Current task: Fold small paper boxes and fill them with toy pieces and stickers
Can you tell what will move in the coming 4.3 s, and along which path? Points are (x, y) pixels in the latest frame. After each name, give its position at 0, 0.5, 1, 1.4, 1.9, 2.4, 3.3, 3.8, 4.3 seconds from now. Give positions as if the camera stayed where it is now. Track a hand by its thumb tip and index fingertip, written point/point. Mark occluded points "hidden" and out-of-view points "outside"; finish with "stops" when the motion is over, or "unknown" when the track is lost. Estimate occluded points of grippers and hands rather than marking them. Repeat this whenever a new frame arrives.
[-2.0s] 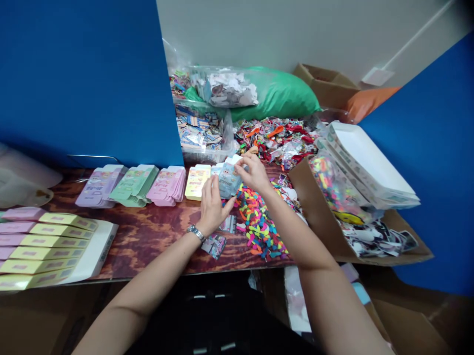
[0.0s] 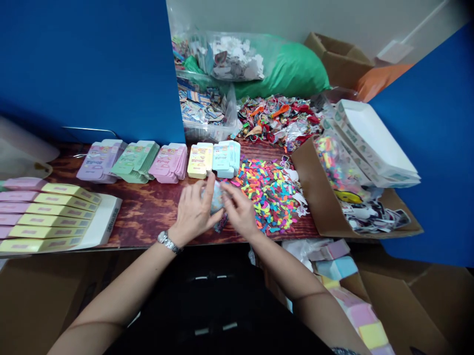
light blue paper box: (216, 198) (203, 196) (198, 192) (211, 195) (220, 198) (217, 198) (230, 198) (229, 192) (230, 190)
small sticker packet: hidden (224, 199) (236, 180) (222, 193) (225, 195) (222, 195) hidden hidden hidden
white charm keychain: hidden hidden hidden hidden (300, 192) (281, 178) (242, 193) (238, 191) (234, 189)
left hand: (220, 206)/(210, 174) (217, 209)/(202, 184) (203, 202)/(191, 186) (217, 205)/(210, 186) (224, 208)/(215, 185) (222, 209)/(213, 187) (226, 208)/(224, 187) (226, 202)/(224, 180) (228, 199)/(224, 176)
right hand: (226, 195)/(222, 181) (230, 205)/(232, 191) (253, 181)/(248, 177) (228, 196)/(221, 191) (304, 197)/(300, 193) (287, 176)/(284, 178) (246, 194)/(246, 195) (237, 190)/(234, 189) (257, 149)/(255, 145)

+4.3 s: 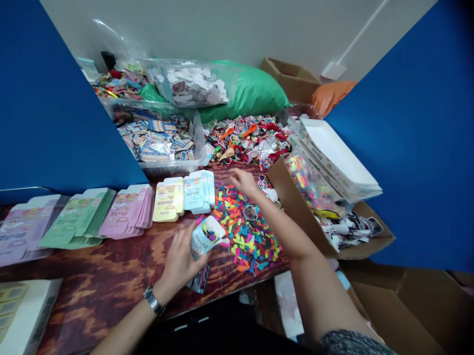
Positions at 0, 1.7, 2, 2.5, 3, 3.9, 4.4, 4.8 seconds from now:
light blue paper box: (206, 237) (207, 232) (196, 231) (174, 258) (168, 269) (167, 282) (162, 288) (159, 291)
red and orange strap keychain: hidden (244, 172) (204, 219) (182, 244) (179, 250) (178, 259) hidden hidden
left hand: (205, 248)/(196, 221) (210, 243)/(199, 218) (207, 240)/(192, 221) (194, 256)/(177, 233) (187, 266)/(163, 244) (189, 273)/(175, 253) (187, 272)/(159, 244) (184, 269)/(154, 249)
right hand: (231, 177)/(229, 172) (245, 165)/(244, 164) (215, 204)/(210, 200) (190, 257)/(178, 240) (180, 282)/(177, 262) (194, 265)/(183, 255) (183, 265)/(176, 260) (182, 279)/(162, 268)

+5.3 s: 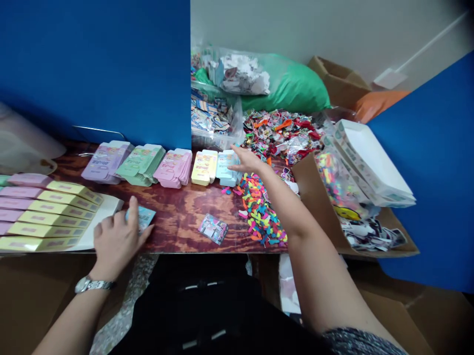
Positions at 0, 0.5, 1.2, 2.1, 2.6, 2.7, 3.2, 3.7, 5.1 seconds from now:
light blue paper box: (144, 217) (122, 227) stops
light blue paper box: (228, 165) (229, 169) (216, 196) (216, 204) (212, 202) (214, 199) (189, 200) (192, 200) (219, 212)
small sticker packet: (213, 229) (213, 229) (213, 229) (213, 229) (213, 229) (213, 229) (212, 226) (215, 220) (220, 211)
left hand: (152, 222)/(133, 198) (184, 211)/(167, 183) (221, 208)/(203, 183) (220, 213)/(207, 184) (213, 207)/(206, 178) (216, 209)/(207, 178) (207, 213)/(190, 187) (205, 215)/(187, 191) (222, 223)/(213, 202)
right hand: (230, 168)/(230, 145) (238, 160)/(236, 152) (227, 204)/(226, 195) (223, 207)/(215, 198) (217, 211)/(208, 195) (223, 201)/(220, 186) (214, 236)/(223, 218) (221, 225)/(230, 212) (271, 197)/(274, 193)

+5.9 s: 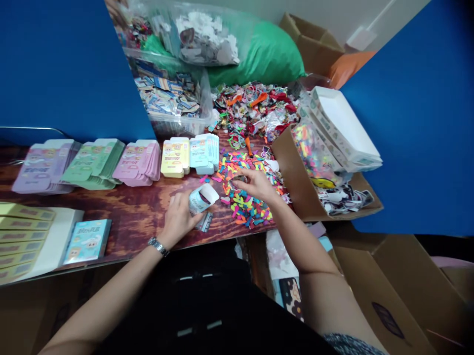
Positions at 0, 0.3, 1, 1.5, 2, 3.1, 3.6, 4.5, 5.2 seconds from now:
light blue paper box: (201, 199) (202, 201) (206, 190) (205, 187) (209, 187) (181, 195) (174, 205) (165, 211) (167, 214)
small bunch of colorful toy pieces: (236, 181) (209, 196) (207, 191) (207, 191) (211, 192) hidden hidden hidden hidden
orange strap keychain: (249, 146) (249, 146) (249, 142) (252, 140) (248, 137) (185, 191) (177, 201) (178, 204) (176, 210)
left hand: (204, 210)/(193, 192) (204, 210)/(196, 191) (206, 205)/(197, 184) (206, 203)/(197, 183) (209, 203)/(201, 184) (194, 206)/(180, 185) (189, 213)/(177, 190) (187, 216)/(174, 192) (189, 221)/(178, 199)
right hand: (234, 182)/(233, 180) (211, 197)/(208, 193) (247, 153)/(248, 145) (258, 142)/(255, 139) (252, 143)/(251, 146) (201, 187)/(192, 188) (189, 201)/(180, 198) (187, 216)/(181, 200) (191, 208)/(181, 195)

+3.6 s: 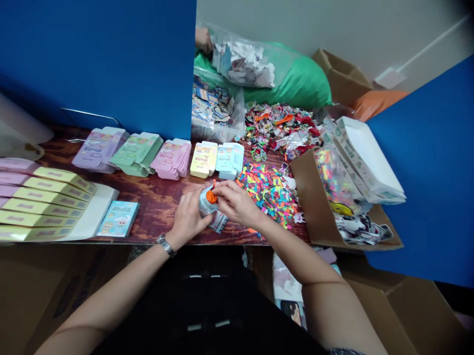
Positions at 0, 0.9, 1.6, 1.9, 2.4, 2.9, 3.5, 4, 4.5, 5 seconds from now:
light blue paper box: (118, 219) (118, 219) (118, 219) (118, 219) (118, 219) (118, 219) (118, 219) (105, 214) (88, 214) (95, 212)
light blue paper box: (207, 200) (206, 203) (209, 206) (205, 207) (205, 205) (160, 214) (121, 241) (116, 238) (121, 212) (126, 210)
left hand: (211, 211)/(205, 188) (211, 214)/(204, 189) (212, 219)/(209, 196) (211, 216)/(200, 187) (210, 215)/(196, 185) (170, 221)/(150, 193) (143, 241)/(102, 223) (141, 240)/(107, 224) (142, 217)/(117, 194) (157, 215)/(141, 192)
right hand: (218, 200)/(210, 196) (215, 213)/(211, 197) (220, 206)/(213, 192) (216, 205)/(209, 200) (215, 208)/(209, 194) (227, 168)/(225, 153) (123, 210)/(126, 197) (124, 208)/(119, 201) (159, 193)/(153, 187) (227, 164)/(226, 144)

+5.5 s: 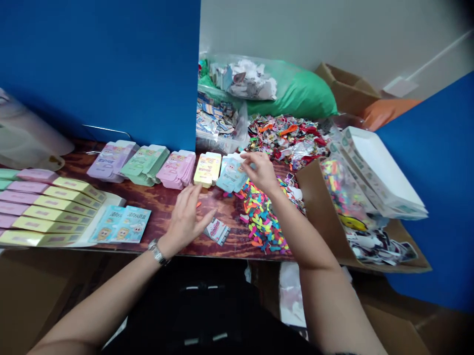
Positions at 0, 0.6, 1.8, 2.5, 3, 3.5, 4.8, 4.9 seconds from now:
light blue paper box: (232, 175) (167, 205) (210, 215) (205, 215) (208, 211) (187, 215) (219, 216) (221, 216)
small sticker packet: (218, 231) (218, 231) (218, 231) (218, 231) (218, 231) (216, 229) (223, 213) (226, 213)
left hand: (214, 211)/(203, 183) (183, 217)/(159, 199) (211, 225)/(208, 207) (209, 223)/(197, 194) (210, 225)/(197, 192) (206, 222)/(191, 197) (220, 225)/(215, 203) (222, 225)/(216, 203)
right hand: (242, 165)/(239, 157) (200, 205)/(192, 201) (222, 212)/(216, 202) (214, 220)/(207, 204) (218, 209)/(214, 195) (214, 232)/(220, 218) (281, 213)/(277, 206) (299, 214)/(297, 208)

